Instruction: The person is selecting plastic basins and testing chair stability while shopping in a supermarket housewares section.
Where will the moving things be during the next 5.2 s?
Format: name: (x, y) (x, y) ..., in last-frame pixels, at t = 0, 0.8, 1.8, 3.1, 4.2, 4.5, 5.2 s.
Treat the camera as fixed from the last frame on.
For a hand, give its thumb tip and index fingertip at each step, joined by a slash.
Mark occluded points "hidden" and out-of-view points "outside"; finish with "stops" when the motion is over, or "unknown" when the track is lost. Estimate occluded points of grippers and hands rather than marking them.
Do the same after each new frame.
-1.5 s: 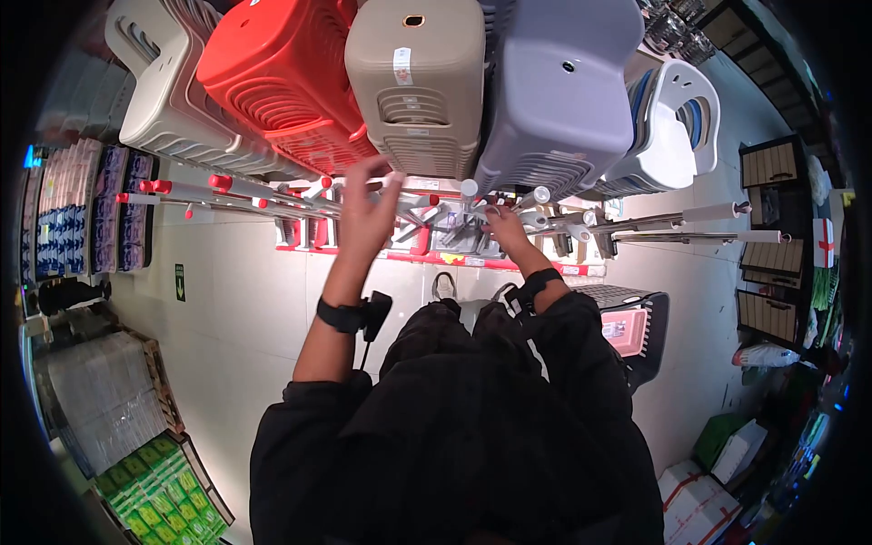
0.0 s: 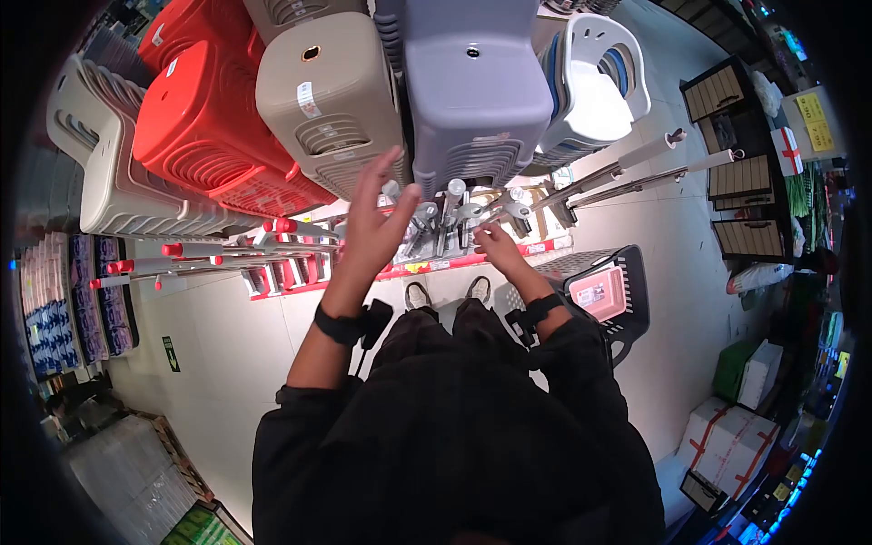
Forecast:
black wheeled shopping basket: (594, 297) (594, 297) (594, 297) (600, 311) (613, 299) (623, 292) (645, 273)
mop with gray-white handle: (447, 217) (445, 224) (481, 221) (494, 220) stops
left hand: (418, 188)/(392, 144) (471, 202)/(458, 198) (520, 199)/(505, 190) (576, 303)/(583, 274) (622, 347)/(627, 321) (638, 336)/(644, 314) (671, 318)/(673, 296)
right hand: (471, 227)/(474, 225) (469, 212)/(468, 207) (512, 205)/(506, 211) (601, 376)/(619, 367) (619, 375)/(626, 372) (638, 366)/(645, 362) (673, 341)/(678, 336)

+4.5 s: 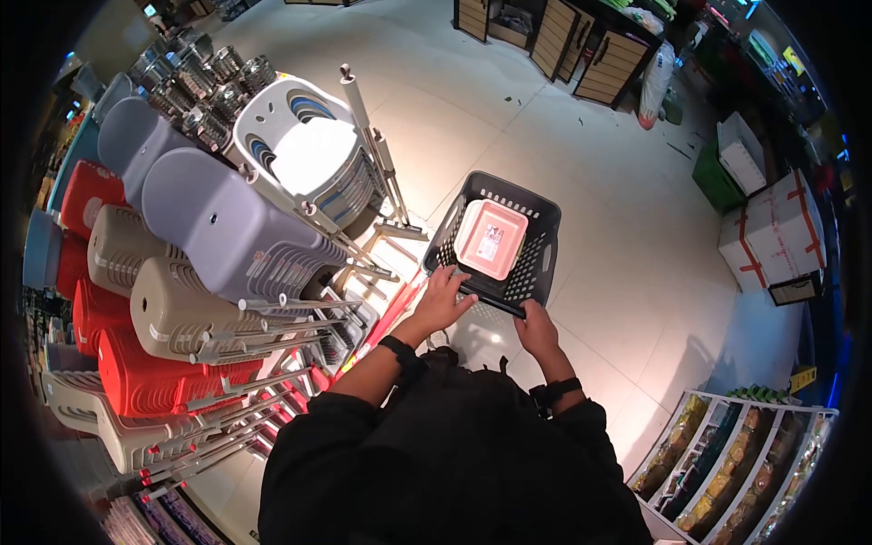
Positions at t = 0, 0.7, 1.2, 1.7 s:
black wheeled shopping basket: (493, 248) (501, 212) (496, 198) (497, 194)
left hand: (473, 296)/(464, 271) (505, 242)/(491, 221) (518, 219)/(501, 204) (430, 200)/(411, 195)
right hand: (516, 316)/(523, 305) (546, 254)/(549, 243) (556, 226)/(556, 215) (546, 212)/(547, 192)

